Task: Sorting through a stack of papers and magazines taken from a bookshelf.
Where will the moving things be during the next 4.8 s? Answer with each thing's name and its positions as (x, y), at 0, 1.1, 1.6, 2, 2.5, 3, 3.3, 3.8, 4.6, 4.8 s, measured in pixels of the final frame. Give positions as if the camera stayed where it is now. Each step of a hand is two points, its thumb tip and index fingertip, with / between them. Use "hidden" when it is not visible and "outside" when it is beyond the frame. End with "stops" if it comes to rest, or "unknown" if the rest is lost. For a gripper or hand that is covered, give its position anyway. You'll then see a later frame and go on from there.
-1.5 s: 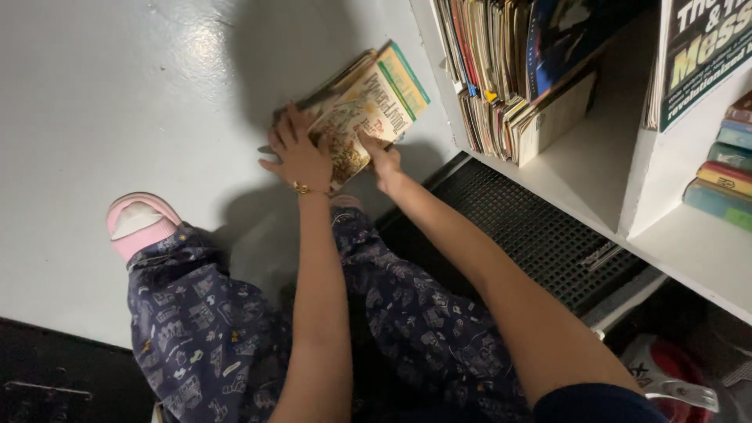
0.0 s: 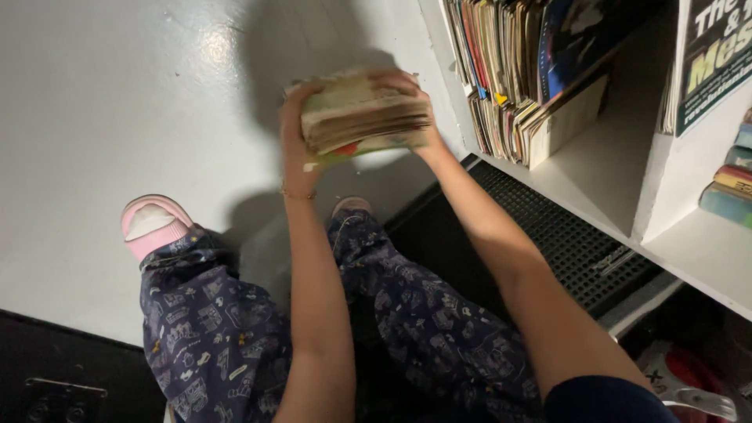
stack of papers and magazines: (362, 118) (391, 130) (361, 123) (328, 124) (299, 101) (339, 114) (354, 107) (343, 108) (384, 142) (395, 132)
Romania leaflet with map: hidden (395, 170) (366, 156) (341, 144) (306, 126) (324, 118) (333, 114) (349, 106) (463, 120) (541, 110)
"When Parents Remarry" leaflet: hidden hidden hidden hidden hidden hidden hidden hidden (372, 141) (401, 136)
left hand: (348, 125)/(320, 95) (367, 144)/(361, 130) (350, 151)/(319, 120) (297, 142)/(293, 132) (300, 136)/(262, 112) (326, 125)/(287, 94) (326, 129)/(291, 97) (329, 134)/(300, 100) (386, 172)/(382, 143) (391, 178)/(387, 147)
right hand: (383, 105)/(378, 89) (458, 100)/(429, 86) (380, 132)/(392, 98) (349, 131)/(348, 106) (379, 171)/(370, 139) (367, 101)/(362, 57) (365, 99)/(368, 83) (379, 118)/(379, 93) (506, 147)/(520, 147) (560, 149)/(561, 146)

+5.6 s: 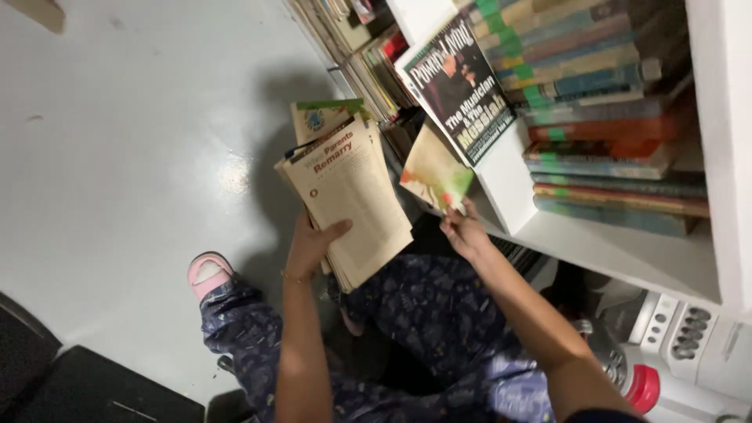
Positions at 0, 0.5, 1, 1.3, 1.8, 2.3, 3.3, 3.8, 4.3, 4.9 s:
stack of papers and magazines: (347, 200) (391, 177) (377, 186) (381, 188) (374, 190) (372, 192) (362, 200) (374, 193) stops
Romania leaflet with map: (437, 172) (444, 141) (438, 138) (436, 139) (442, 136) (433, 140) (433, 140) hidden hidden hidden
"When Parents Remarry" leaflet: (350, 206) (396, 179) (380, 185) (384, 188) (375, 192) (373, 195) (398, 178) (452, 138) (446, 139) (439, 138)
"Forgiveness" leaflet: hidden hidden hidden hidden hidden hidden (352, 196) (378, 193) stops
left hand: (350, 219)/(335, 197) (394, 202)/(387, 189) (381, 208)/(371, 195) (382, 211)/(376, 197) (375, 215)/(372, 201) (373, 218)/(370, 200) (369, 221)/(364, 205) (372, 220)/(367, 204) stops
right hand: (450, 211)/(456, 199) (458, 167)/(452, 167) (449, 167)/(447, 171) (446, 165)/(445, 167) (440, 160)/(445, 165) (423, 190)/(428, 186) (436, 193)/(441, 194) (469, 166)/(465, 166) (457, 165)/(454, 166) (440, 164)/(447, 161)

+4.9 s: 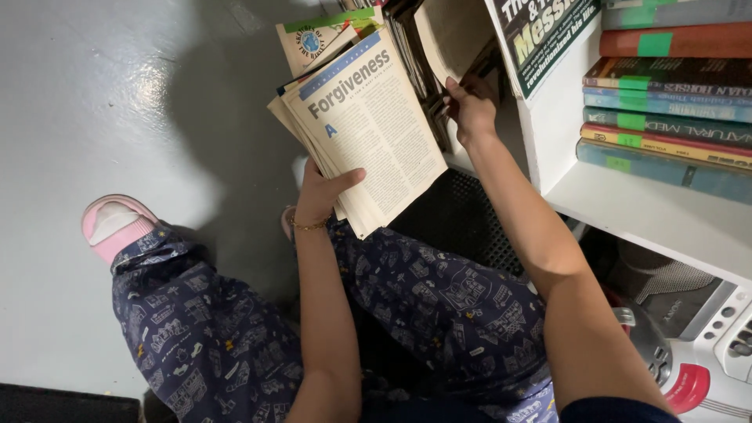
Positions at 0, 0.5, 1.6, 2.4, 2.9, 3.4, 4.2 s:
stack of papers and magazines: (360, 129) (360, 129) (363, 131) (365, 134) (338, 134) (343, 131) (356, 130)
"Forgiveness" leaflet: (369, 129) (370, 130) (371, 132) (373, 134) (380, 112) (450, 81) (466, 38)
left hand: (362, 173)/(351, 145) (363, 172)/(351, 141) (364, 176)/(350, 145) (365, 177)/(353, 146) (360, 174)/(349, 147) (352, 174)/(337, 161) (357, 177)/(343, 157)
right hand: (449, 81)/(458, 77) (456, 85)/(452, 86) (444, 73)/(486, 65) (426, 63)/(460, 39) (435, 140)/(439, 132) (471, 140)/(474, 140) (463, 75)/(460, 81)

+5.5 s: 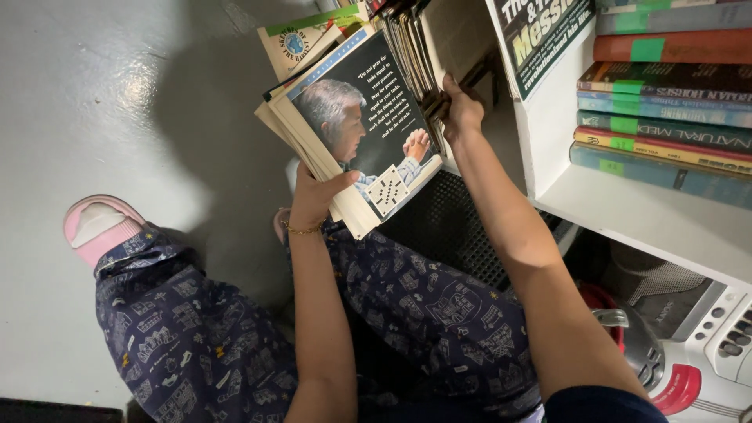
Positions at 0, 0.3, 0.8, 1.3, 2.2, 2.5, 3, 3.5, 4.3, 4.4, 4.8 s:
stack of papers and magazines: (353, 129) (351, 125) (354, 126) (345, 121) (342, 120) (341, 120) (341, 122) (344, 121) (346, 125) (346, 124) (330, 125)
dark leaflet with praying man: (361, 125) (360, 121) (363, 122) (355, 118) (478, 64) (459, 42) (453, 39) (455, 37) (459, 26) stops
"Single-Minded" leaflet: hidden hidden hidden hidden (350, 122) (350, 121) (351, 123) (352, 123) (358, 125) (360, 124) (390, 89)
left hand: (355, 174)/(338, 153) (353, 172)/(338, 151) (356, 174)/(342, 153) (352, 169)/(336, 153) (350, 166)/(337, 136) (348, 166)/(335, 134) (350, 167)/(338, 139) stops
right hand: (448, 75)/(445, 82) (445, 87)/(442, 102) (430, 101)/(446, 69) (418, 153)/(430, 140) (481, 106)/(476, 107) (466, 88)/(457, 84) (453, 78)/(450, 81) (447, 74)/(447, 80) (411, 120)/(416, 115) (414, 127)/(420, 116) (437, 111)/(441, 109)

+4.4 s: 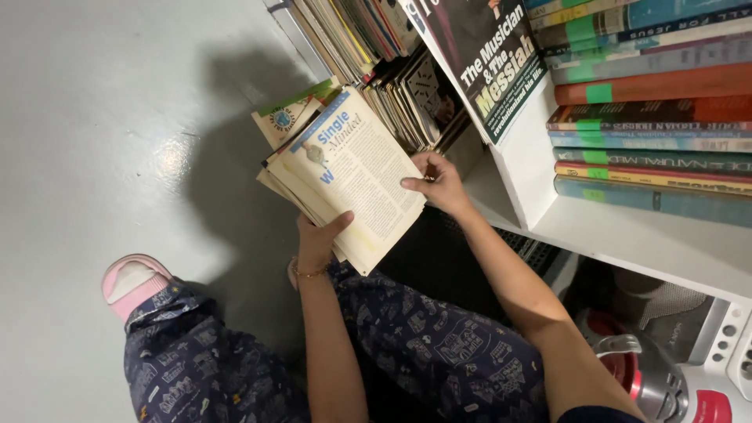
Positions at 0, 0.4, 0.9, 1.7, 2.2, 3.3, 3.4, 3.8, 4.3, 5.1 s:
"Single-Minded" leaflet: (358, 177) (383, 146) (455, 112) (444, 97) (445, 95) hidden hidden hidden hidden hidden
"Resolute Faith" leaflet: hidden (343, 185) (361, 173) (360, 174) (359, 175) (423, 124) (442, 122) (449, 101) (445, 96) (444, 96)
right hand: (407, 176)/(411, 166) (427, 161)/(431, 159) (465, 144)/(461, 142) (452, 134)/(451, 131) (448, 133)/(449, 130) (444, 157)/(447, 151) (456, 154)/(456, 143) (468, 136)/(464, 126) (450, 122)/(461, 110) (416, 146)/(422, 141)

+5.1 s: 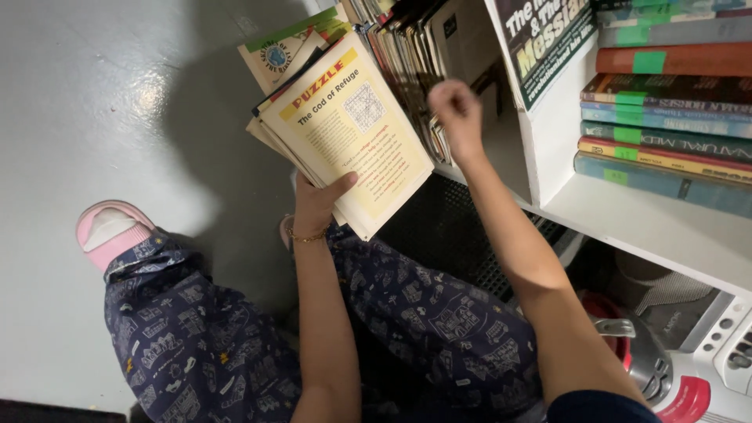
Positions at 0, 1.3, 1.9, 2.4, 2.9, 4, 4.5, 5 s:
yellow "The God of Refuge" puzzle leaflet: (349, 135) (403, 96) (469, 51) (467, 51) (466, 45) (469, 44) hidden hidden
"spiritual trends" leaflet: hidden (336, 140) (356, 132) (357, 133) (357, 132) (379, 119) (466, 63) (467, 43)
right hand: (431, 101)/(436, 97) (448, 121)/(449, 117) (487, 87)/(485, 82) (470, 88)/(473, 90) (455, 91)/(473, 85) (436, 154)/(438, 140) (476, 117)/(475, 124) (473, 94)/(467, 89)

